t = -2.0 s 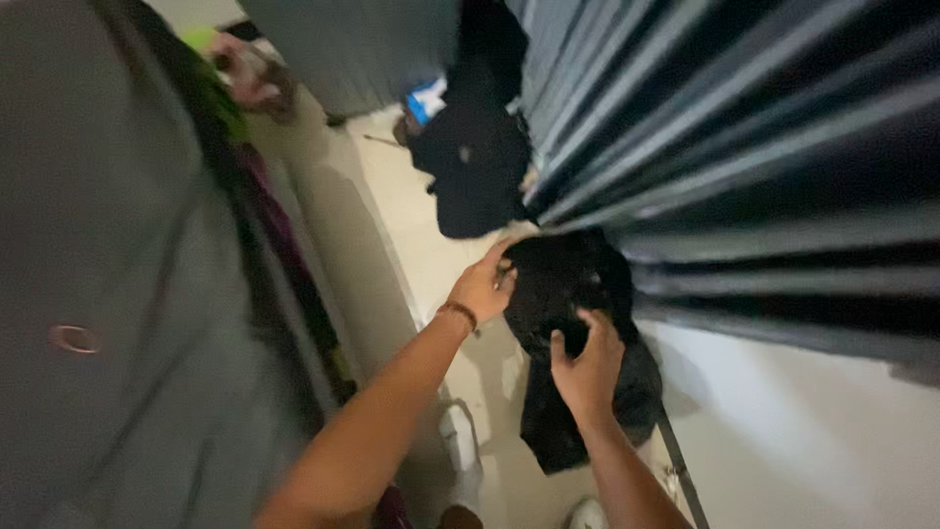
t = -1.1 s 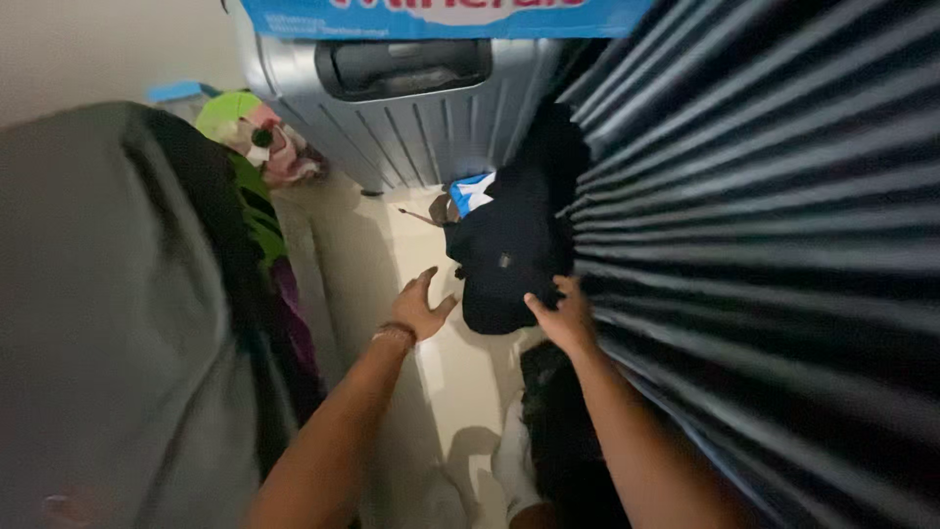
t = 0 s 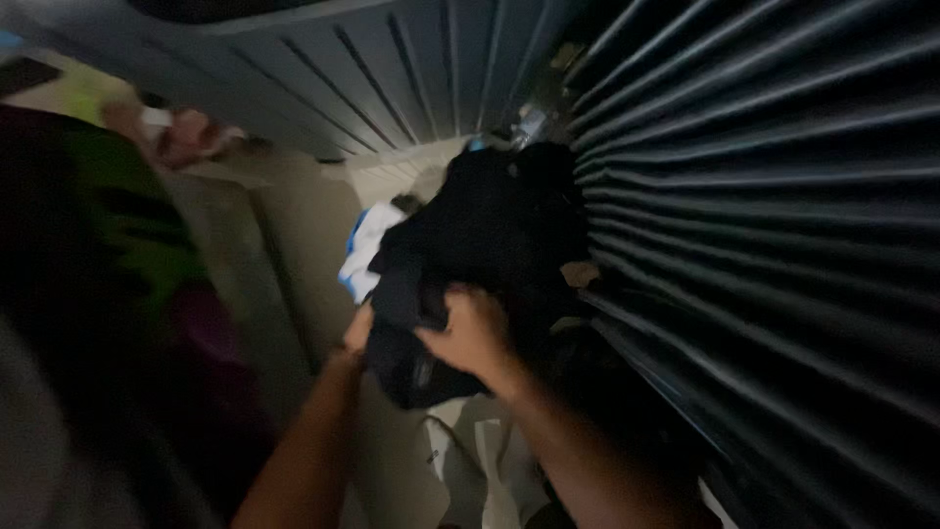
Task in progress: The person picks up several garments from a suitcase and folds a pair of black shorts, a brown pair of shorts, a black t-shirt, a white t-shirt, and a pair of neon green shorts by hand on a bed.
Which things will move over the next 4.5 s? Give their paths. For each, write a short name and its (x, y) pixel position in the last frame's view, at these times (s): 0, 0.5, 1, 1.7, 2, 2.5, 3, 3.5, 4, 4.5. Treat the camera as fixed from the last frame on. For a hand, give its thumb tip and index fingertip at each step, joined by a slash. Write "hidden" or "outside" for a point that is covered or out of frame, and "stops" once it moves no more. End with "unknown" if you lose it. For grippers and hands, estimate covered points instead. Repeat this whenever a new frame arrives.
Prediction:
black shorts: (414, 338) (313, 337) (110, 339) (107, 387) outside outside outside outside outside outside
brown drawstring shorts: (404, 204) (229, 196) outside outside outside stops
black t-shirt: (499, 220) (374, 197) outside (14, 325) stops
white t-shirt with blue trim: (369, 247) (241, 216) outside outside stops
left hand: (399, 321)/(401, 289) (252, 286)/(285, 284) outside outside outside outside outside outside unknown
right hand: (420, 330)/(445, 312) (251, 352)/(268, 323) outside (26, 384)/outside outside outside outside outside outside outside

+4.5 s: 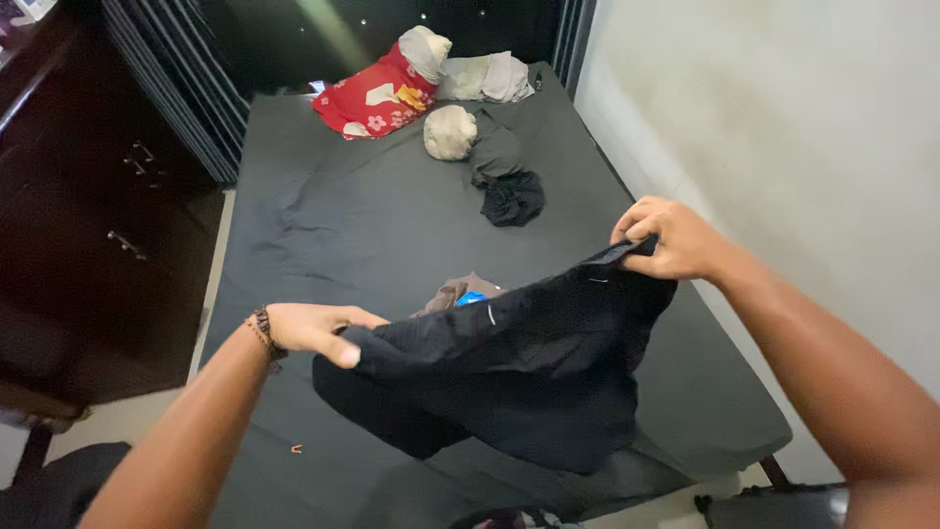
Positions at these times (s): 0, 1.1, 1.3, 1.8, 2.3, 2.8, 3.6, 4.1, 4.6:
black shorts: (507, 367) (455, 317) (470, 296) (444, 317) (461, 281) (454, 238) (350, 307) (325, 358) (327, 401)
left hand: (360, 366)/(403, 340) (386, 246)/(333, 232) (353, 268)/(318, 246) (358, 284)/(339, 267) (392, 220)/(379, 221) (438, 204)/(464, 199) (311, 310)/(309, 278) (324, 448)/(336, 416) (310, 484)/(317, 452)
right hand: (625, 263)/(623, 255) (558, 242)/(587, 237) (571, 204)/(591, 196) (575, 245)/(585, 233) (516, 209)/(518, 213) (455, 206)/(462, 197) (372, 273)/(358, 254) (380, 425)/(363, 406) (402, 430)/(368, 422)

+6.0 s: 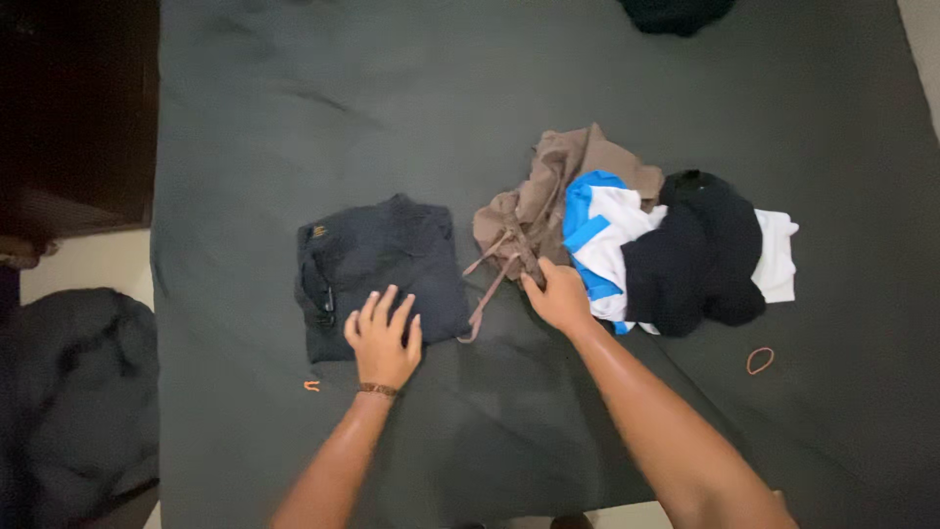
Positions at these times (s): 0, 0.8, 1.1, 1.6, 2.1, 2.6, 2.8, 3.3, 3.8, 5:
brown drawstring shorts: (551, 198) outside outside (826, 171) (794, 272) (725, 264) (771, 251) (712, 296) (732, 284) (799, 312)
left hand: (415, 321)/(410, 297) (712, 284)/(739, 261) outside (613, 299)/(583, 277) (755, 223)/(723, 196) (643, 224)/(612, 194) (649, 288)/(619, 257) (593, 337)/(557, 310) (577, 329)/(536, 304) (559, 260)/(503, 220)
right hand: (525, 279)/(541, 269) outside outside (938, 289)/(939, 277) (920, 334)/(889, 277) (874, 266)/(873, 227) (870, 215)/(896, 191) (810, 245)/(805, 247) (834, 227)/(868, 215) outside

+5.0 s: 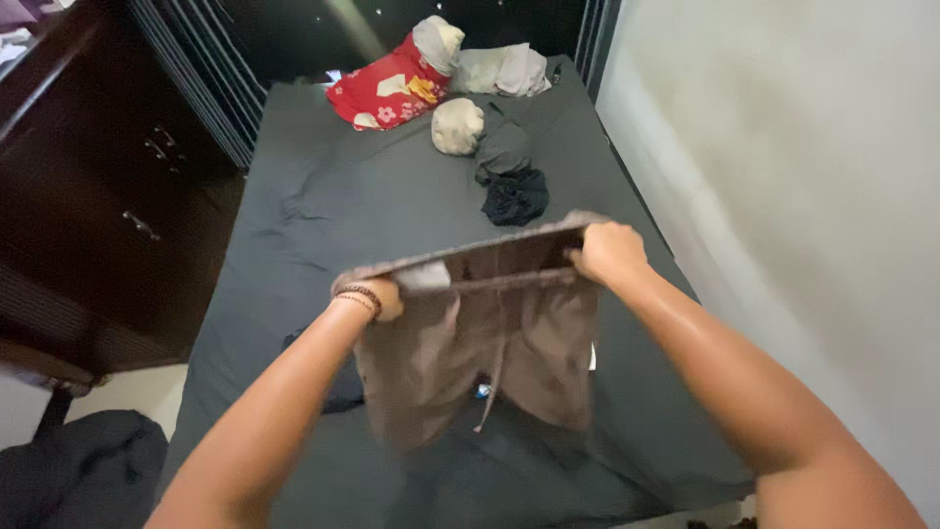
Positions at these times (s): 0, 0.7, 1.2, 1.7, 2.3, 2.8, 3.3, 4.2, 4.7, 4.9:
brown drawstring shorts: (477, 331) (482, 373) (488, 302) (491, 300) (429, 295) (334, 336) (328, 346) (351, 377) (359, 386) (335, 343)
left hand: (400, 320)/(377, 303) (433, 301)/(422, 265) (428, 275)/(408, 262) (458, 217)/(441, 236) (398, 270)/(350, 217) (319, 289)/(315, 264) (319, 421)/(320, 381) (325, 374)/(304, 373) (336, 401)/(333, 404) (310, 371)/(311, 373)
right hand: (560, 272)/(591, 267) (574, 299)/(578, 257) (562, 269)/(548, 252) (499, 224)/(506, 216) (452, 269)/(426, 236) (399, 304)/(391, 280) (398, 397)/(370, 369) (392, 374)/(402, 374) (392, 379)/(409, 386) (378, 344)/(390, 343)

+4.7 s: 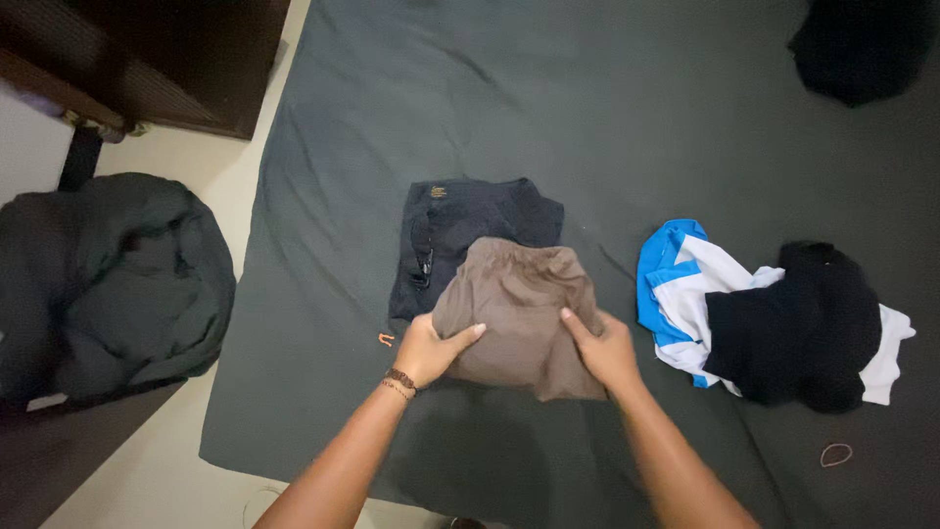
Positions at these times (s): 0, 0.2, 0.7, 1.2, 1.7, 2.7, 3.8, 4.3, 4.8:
brown drawstring shorts: (517, 319) (507, 256) (476, 248) (569, 286) stops
black t-shirt: (796, 329) (796, 329) (796, 329) (796, 329) (779, 324) (803, 368) outside (797, 371) (800, 372)
left hand: (478, 331)/(462, 322) (456, 289)/(447, 282) (469, 249)/(466, 212) (472, 251)/(466, 224) (734, 411)/(766, 363) (773, 376)/(770, 350) (777, 239)/(746, 242) (661, 333)/(632, 302) (651, 333)/(644, 328)
right hand: (559, 315)/(569, 320) (564, 266)/(570, 260) (483, 256)/(513, 210) (728, 306)/(766, 284) (796, 383)/(809, 364) (905, 414)/(913, 393) outside (746, 403)/(752, 382) (922, 418)/(917, 414)

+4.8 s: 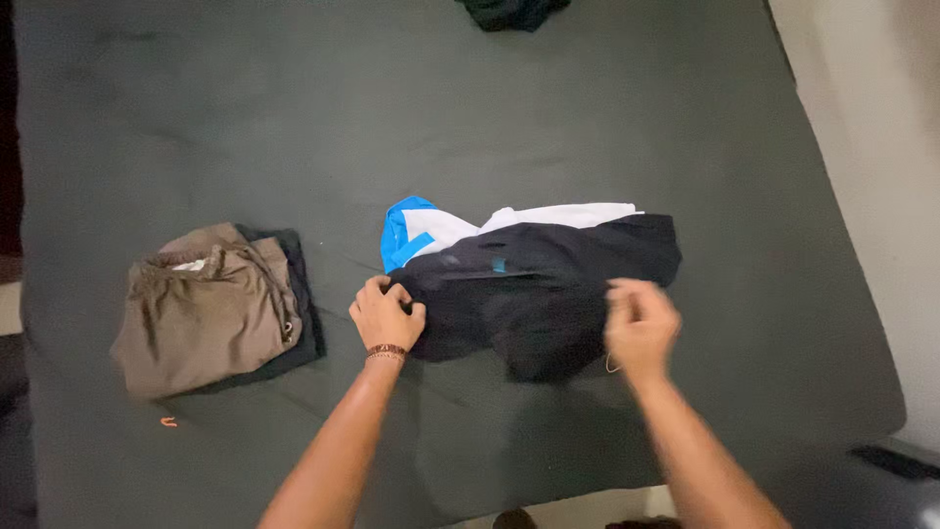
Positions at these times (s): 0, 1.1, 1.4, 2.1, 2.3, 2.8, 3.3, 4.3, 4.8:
black t-shirt: (529, 291) (521, 314) (515, 372) (509, 415) (500, 410) (535, 373) (529, 315) (490, 262) (501, 210)
left hand: (416, 305)/(407, 303) (395, 397)/(365, 400) (404, 435)/(381, 438) (466, 449)/(473, 428) (479, 394)/(477, 361) (462, 292)/(473, 292) (418, 354)/(431, 347) (489, 276)/(434, 270) (521, 137)/(543, 163)
right hand: (619, 292)/(617, 290) (620, 357)/(627, 365) (591, 374)/(602, 384) (620, 393)/(626, 386) (583, 380)/(591, 341) (611, 225)/(609, 225) (669, 329)/(652, 331) (536, 269)/(538, 263) (515, 243)/(517, 197)

